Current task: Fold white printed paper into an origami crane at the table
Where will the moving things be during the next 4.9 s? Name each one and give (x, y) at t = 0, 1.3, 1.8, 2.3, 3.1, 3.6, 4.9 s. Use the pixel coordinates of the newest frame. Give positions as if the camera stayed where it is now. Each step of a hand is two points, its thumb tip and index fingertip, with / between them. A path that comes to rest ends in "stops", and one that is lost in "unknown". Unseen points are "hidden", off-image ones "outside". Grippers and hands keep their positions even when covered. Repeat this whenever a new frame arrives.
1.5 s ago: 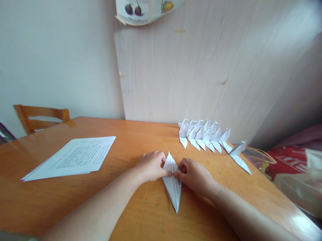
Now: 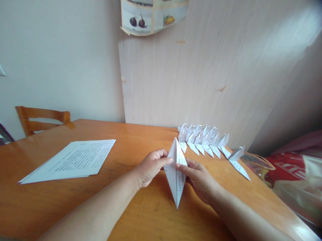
partly folded white printed origami paper: (176, 171) (175, 187) (174, 186) (175, 191) (176, 173) (175, 179) (177, 180)
left hand: (175, 159)/(173, 161) (167, 150)/(170, 153) (177, 160)/(174, 164) (165, 147)/(168, 151) (162, 155)/(160, 154) (161, 165)/(165, 166) (169, 181)/(176, 182)
right hand: (177, 165)/(175, 167) (172, 183)/(173, 186) (172, 180)/(171, 182) (171, 187)/(172, 189) (179, 169)/(178, 164) (180, 170)/(176, 165) (187, 176)/(187, 179)

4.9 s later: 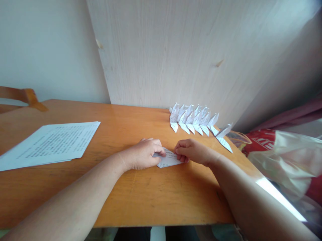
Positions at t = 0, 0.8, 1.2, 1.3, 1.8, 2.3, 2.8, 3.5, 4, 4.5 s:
left hand: (159, 159)/(166, 160) (158, 160)/(165, 161) (156, 159)/(163, 161) (156, 159)/(163, 161) (156, 168)/(160, 161) (160, 166)/(159, 162) (158, 164)/(157, 163) (157, 160)/(157, 162) (158, 157)/(158, 160) (156, 159)/(157, 161)
right hand: (177, 153)/(177, 156) (173, 160)/(170, 162) (174, 164)/(169, 165) (172, 166)/(168, 165) (169, 166)/(168, 165) (170, 165)/(169, 166) (170, 164)/(168, 167) (168, 159)/(169, 163) (167, 161)/(169, 161) (168, 164)/(167, 162)

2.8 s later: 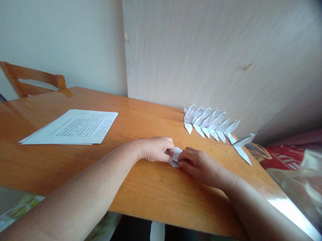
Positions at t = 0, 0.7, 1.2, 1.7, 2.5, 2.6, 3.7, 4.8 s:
left hand: (171, 162)/(170, 161) (171, 158)/(170, 160) (171, 155)/(170, 158) (169, 157)/(170, 159) (172, 155)/(169, 159) (171, 154)/(170, 158) (170, 154)/(172, 156) (170, 157)/(174, 159)
right hand: (183, 164)/(181, 167) (182, 159)/(183, 163) (181, 160)/(182, 161) (181, 164)/(180, 162) (181, 159)/(182, 164) (181, 159)/(182, 164) (182, 161)/(183, 161) (189, 164)/(190, 162)

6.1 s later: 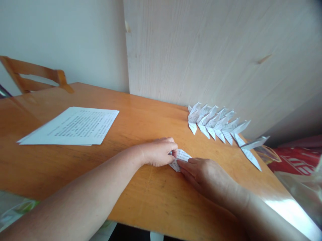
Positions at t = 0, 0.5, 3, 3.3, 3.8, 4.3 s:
left hand: (172, 158)/(175, 159) (168, 155)/(165, 160) (173, 154)/(173, 153) (174, 162)/(174, 161) (176, 162)/(175, 161) (179, 164)/(175, 160)

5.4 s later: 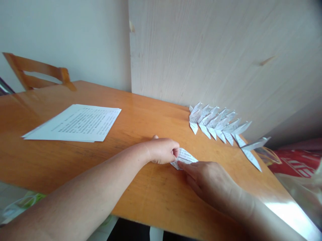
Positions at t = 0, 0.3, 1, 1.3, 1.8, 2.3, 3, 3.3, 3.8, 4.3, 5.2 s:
partly folded white printed origami paper: (181, 158) (181, 158) (183, 159) (183, 158) (183, 164) (183, 167) (179, 155) stops
left hand: (175, 160)/(176, 160) (177, 160)/(176, 160) (174, 159)/(175, 159) (173, 158)/(176, 158) (171, 154)/(173, 156) (193, 194)/(183, 159) (165, 157)/(182, 156) (173, 163)/(179, 160) (179, 161)/(178, 159) (176, 157)/(176, 161) (175, 156)/(174, 159)

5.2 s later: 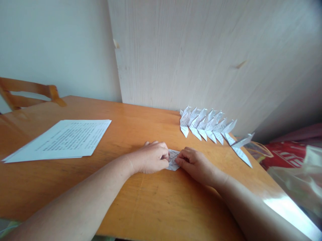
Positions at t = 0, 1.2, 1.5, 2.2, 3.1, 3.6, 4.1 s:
left hand: (166, 162)/(166, 166) (169, 159)/(165, 162) (167, 160)/(168, 159) (168, 159)/(172, 162) (169, 159)/(170, 160) (167, 156)/(161, 164) (167, 161)/(159, 165)
right hand: (178, 160)/(181, 165) (177, 159)/(182, 163) (177, 160)/(182, 161) (184, 159)/(192, 160) (172, 189)/(170, 157) (170, 199)/(170, 159) (170, 198)/(170, 158)

